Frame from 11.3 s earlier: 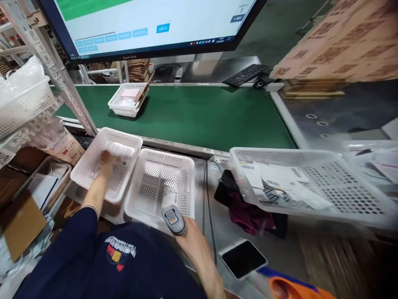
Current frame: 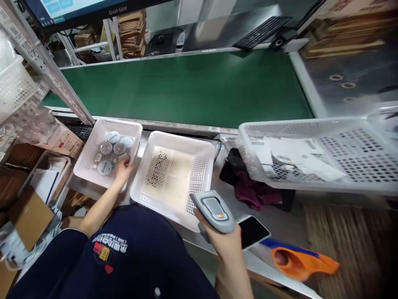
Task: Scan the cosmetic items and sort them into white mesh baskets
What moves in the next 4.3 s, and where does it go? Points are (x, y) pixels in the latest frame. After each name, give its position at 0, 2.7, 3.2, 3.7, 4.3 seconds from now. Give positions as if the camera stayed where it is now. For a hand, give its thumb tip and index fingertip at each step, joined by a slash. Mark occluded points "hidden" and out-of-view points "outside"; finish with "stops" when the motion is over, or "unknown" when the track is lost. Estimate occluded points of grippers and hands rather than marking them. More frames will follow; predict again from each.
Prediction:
gray handheld barcode scanner: (213, 210) hidden outside (187, 188) (169, 183)
small clear round jar: hidden hidden hidden (128, 142) (158, 159)

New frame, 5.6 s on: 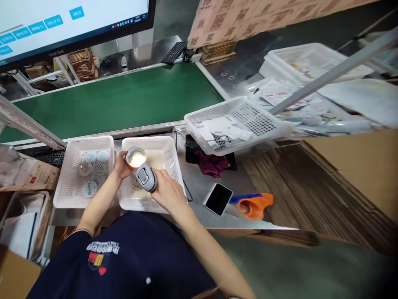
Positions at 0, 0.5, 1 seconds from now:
gray handheld barcode scanner: (145, 177) (159, 187) (142, 195)
round jar with blue lid: (136, 157) (157, 152) (157, 152)
small clear round jar: (86, 169) (86, 169) (130, 180)
left hand: (131, 150)/(140, 152) (93, 169)/(86, 163) (131, 188)/(126, 166)
right hand: (153, 186)/(149, 171) (164, 196)/(159, 181) (154, 203)/(144, 186)

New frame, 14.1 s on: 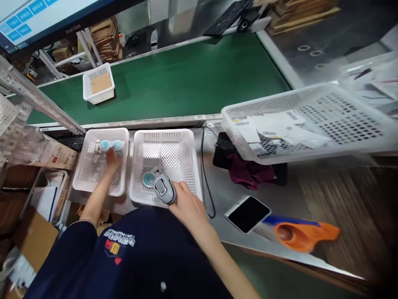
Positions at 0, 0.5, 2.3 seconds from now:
gray handheld barcode scanner: (164, 188) (147, 177) (152, 183)
round jar with blue lid: hidden (136, 152) (157, 155)
round jar with blue lid: (104, 145) (104, 145) (127, 150)
left hand: (122, 157)/(117, 148) (136, 159)/(134, 145) (128, 158)/(121, 142)
right hand: (175, 199)/(168, 185) (157, 186)/(151, 168) (166, 193)/(157, 174)

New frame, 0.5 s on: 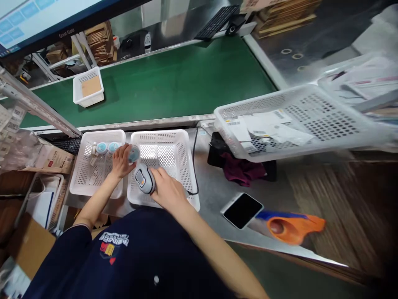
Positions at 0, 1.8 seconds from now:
gray handheld barcode scanner: (144, 179) (150, 184)
round jar with blue lid: (133, 154) (154, 156)
round jar with blue lid: (102, 148) (124, 151)
left hand: (133, 161)/(130, 146) (125, 159)/(118, 143)
right hand: (155, 187)/(148, 170) (164, 194)/(154, 175)

